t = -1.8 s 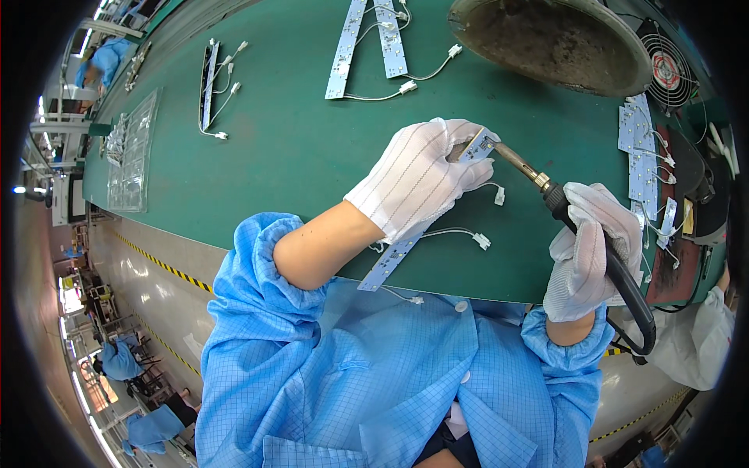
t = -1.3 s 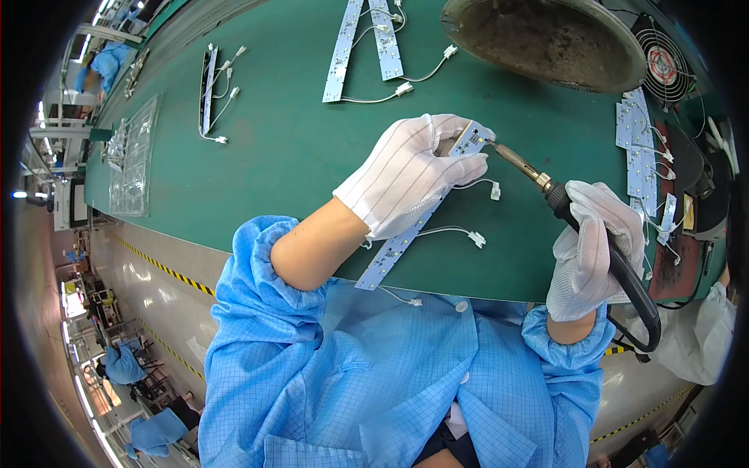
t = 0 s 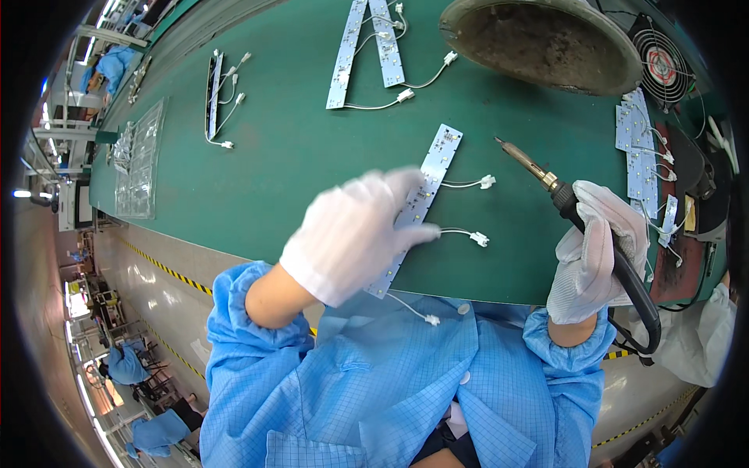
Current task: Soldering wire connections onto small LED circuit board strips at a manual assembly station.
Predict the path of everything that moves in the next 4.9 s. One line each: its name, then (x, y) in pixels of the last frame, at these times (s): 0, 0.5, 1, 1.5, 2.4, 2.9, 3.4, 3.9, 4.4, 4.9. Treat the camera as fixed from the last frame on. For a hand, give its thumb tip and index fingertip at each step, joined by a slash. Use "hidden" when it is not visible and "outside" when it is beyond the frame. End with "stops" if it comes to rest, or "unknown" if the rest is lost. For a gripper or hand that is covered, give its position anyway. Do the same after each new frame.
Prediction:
soldering iron: (570, 206) (576, 208) (564, 196) (572, 196) (574, 198) (572, 197) (578, 189) (575, 196) (571, 196) (566, 199)
LED strip with wires: (414, 211) (192, 133) (200, 105) stops
bunch of wired LED strips: hidden outside outside outside outside (260, 207) (299, 222) (285, 204) (282, 175) (299, 52)
left hand: (422, 232)/(413, 168) (201, 123)/(201, 114) (174, 93)/(178, 87) outside outside (205, 232)/(234, 152) (252, 205)/(269, 183) (272, 213)/(235, 165) (360, 204)/(325, 189) (309, 89)/(310, 72)
right hand: (584, 210)/(590, 208) (585, 219)/(597, 207) (582, 205)/(575, 186) (589, 201)/(578, 193) (588, 212)/(586, 200) (591, 211)/(580, 196) (584, 193)/(595, 176) (587, 195)/(592, 188) (585, 201)/(592, 189) (583, 203)/(583, 184)

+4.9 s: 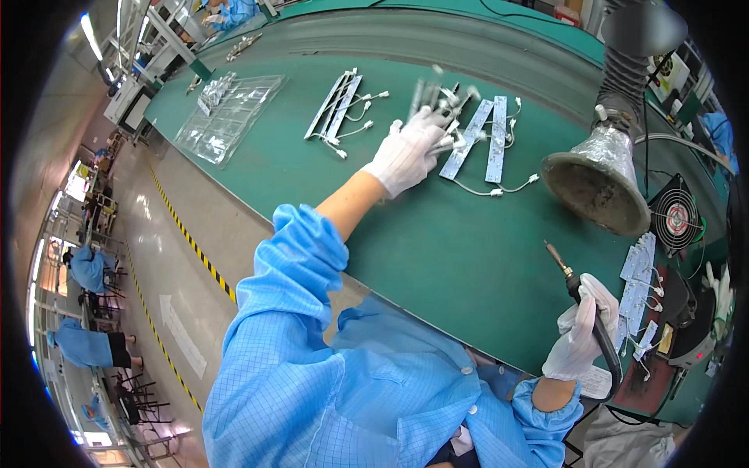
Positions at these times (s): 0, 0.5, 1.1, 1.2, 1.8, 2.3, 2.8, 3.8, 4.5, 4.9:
soldering iron: (577, 291) (576, 287) (576, 282) (586, 274) (598, 274) (554, 293) (550, 289) (548, 292) (578, 295) (559, 292)
bunch of wired LED strips: (433, 117) (453, 128) stops
LED strip with wires: hidden hidden (415, 79) (430, 59) (502, 236) (509, 246) (509, 245) (509, 245) (504, 260) (506, 253)
left hand: (432, 150)/(439, 138) (433, 144)/(406, 139) (419, 106)/(427, 104) (421, 103)/(435, 100) (502, 250)/(496, 246) (510, 259)/(506, 259) (512, 262)/(506, 259) (512, 263)/(505, 259) (524, 265)/(510, 255) (525, 260)/(512, 246)
right hand: (587, 296)/(591, 284) (579, 297)/(583, 286) (581, 291)/(584, 278) (590, 286)/(590, 271) (589, 290)/(604, 270) (556, 303)/(562, 283) (555, 298)/(560, 278) (554, 302)/(554, 284) (588, 300)/(590, 289) (566, 307)/(568, 290)

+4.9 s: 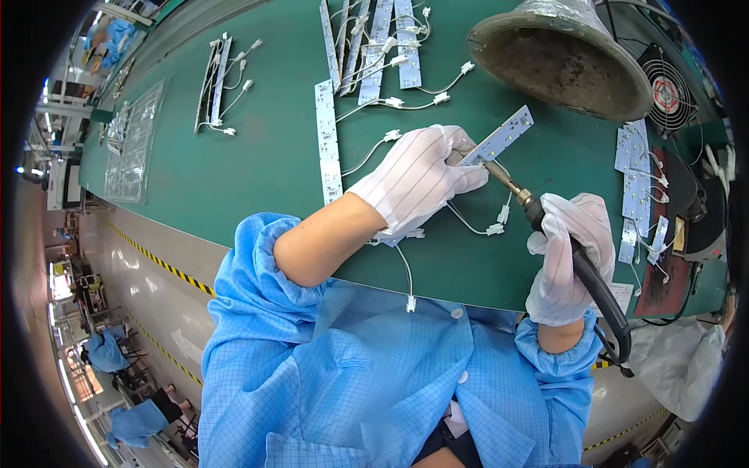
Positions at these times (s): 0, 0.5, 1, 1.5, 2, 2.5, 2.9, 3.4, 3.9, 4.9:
soldering iron: (543, 219) (549, 219) (545, 221) (567, 220) (576, 216) (576, 220) (553, 221) (551, 220) (558, 222) (581, 214)
LED strip with wires: (456, 175) (456, 176) (456, 177) (445, 196) (438, 194) (431, 213) (427, 225) (427, 224) (428, 222) (421, 220)
left hand: (485, 179)/(463, 162) (482, 183)/(455, 162) (482, 187)/(457, 163) (473, 207)/(444, 167) (459, 133)/(438, 132) (494, 170)/(477, 154) (486, 188)/(489, 177) (487, 186)/(490, 176) (491, 180)/(477, 169) (429, 238)/(422, 200)
right hand: (558, 238)/(555, 215) (564, 230)/(557, 211) (560, 234)/(557, 208) (576, 227)/(574, 208) (580, 226)/(584, 221) (595, 230)/(591, 212) (571, 235)/(564, 216) (558, 246)/(560, 227) (575, 235)/(573, 208) (578, 228)/(595, 201)

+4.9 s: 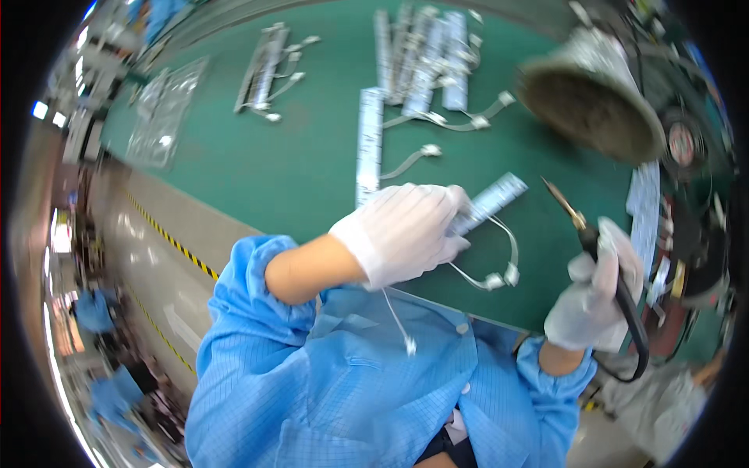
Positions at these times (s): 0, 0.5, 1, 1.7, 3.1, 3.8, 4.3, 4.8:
soldering iron: (591, 242) (591, 231) (586, 229) (612, 238) (539, 242) (539, 247) (538, 246) (571, 242)
LED strip with wires: (451, 228) (229, 65) (239, 67) (257, 71) stops
LED strip with wires: (369, 158) (369, 158) (369, 158) (413, 192) (477, 190) (477, 190) (477, 189) (484, 205)
left hand: (455, 246)/(453, 210) (239, 57)/(235, 59) (269, 70)/(264, 70) (403, 219)/(411, 191) (484, 198)/(483, 185) (481, 205)/(481, 185) (481, 205)/(478, 183) (498, 212)/(484, 181)
right hand: (587, 255)/(605, 230) (605, 234)/(601, 219) (599, 233)/(592, 220) (615, 262)/(622, 240) (550, 251)/(550, 228) (549, 254)/(546, 234) (548, 253)/(544, 233) (586, 253)/(581, 235)

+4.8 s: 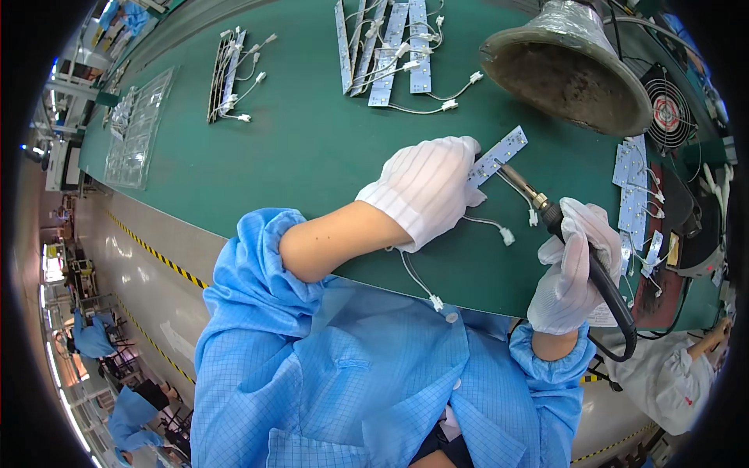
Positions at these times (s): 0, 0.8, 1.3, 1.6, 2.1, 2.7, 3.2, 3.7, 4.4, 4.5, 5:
soldering iron: (557, 223) (538, 233) (541, 234) (541, 232) (536, 232) (569, 228) (555, 233) (545, 233) (549, 232) (548, 233) (562, 230)
LED strip with wires: (459, 191) (460, 186) (453, 185) (456, 184) (454, 185) (431, 187) (425, 226) (424, 227) (422, 223) (421, 223) (416, 217)
left hand: (476, 196)/(458, 165) (471, 192)/(469, 169) (471, 189)/(465, 167) (472, 189)/(468, 167) (471, 188)/(466, 169) (484, 163)/(454, 131) (477, 195)/(479, 172) (472, 198)/(481, 169) (472, 197)/(478, 164) (471, 199)/(479, 164) (470, 190)/(459, 139)
right hand: (574, 234)/(567, 214) (547, 245)/(544, 221) (557, 248)/(552, 226) (555, 247)/(550, 225) (547, 250)/(541, 228) (577, 235)/(588, 221) (569, 245)/(564, 224) (563, 247)/(560, 229) (560, 250)/(555, 227) (563, 250)/(560, 228) (579, 242)/(574, 226)

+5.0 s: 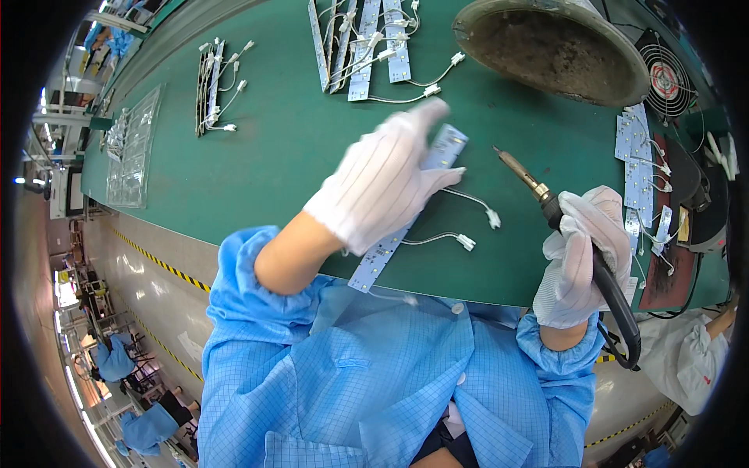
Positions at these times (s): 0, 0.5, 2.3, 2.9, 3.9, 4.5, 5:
soldering iron: (558, 216) (565, 207) (592, 195) (527, 227) (528, 233) (536, 233) (559, 220)
LED strip with wires: (408, 211) (350, 228) hidden hidden hidden hidden hidden
LED strip with wires: (318, 43) (318, 43) (272, 58) (455, 171) (457, 176) (450, 175) (447, 194)
left hand: (458, 179)/(441, 126) (375, 209)/(376, 186) (264, 130)/(298, 93) (459, 187)/(451, 169) (456, 193)/(451, 174) (461, 199)/(444, 175) (474, 195)/(450, 178)
right hand: (578, 228)/(571, 212) (579, 216)/(569, 197) (607, 207)/(601, 183) (543, 235)/(537, 217) (551, 244)/(545, 225) (552, 245)/(547, 223) (572, 224)/(586, 214)

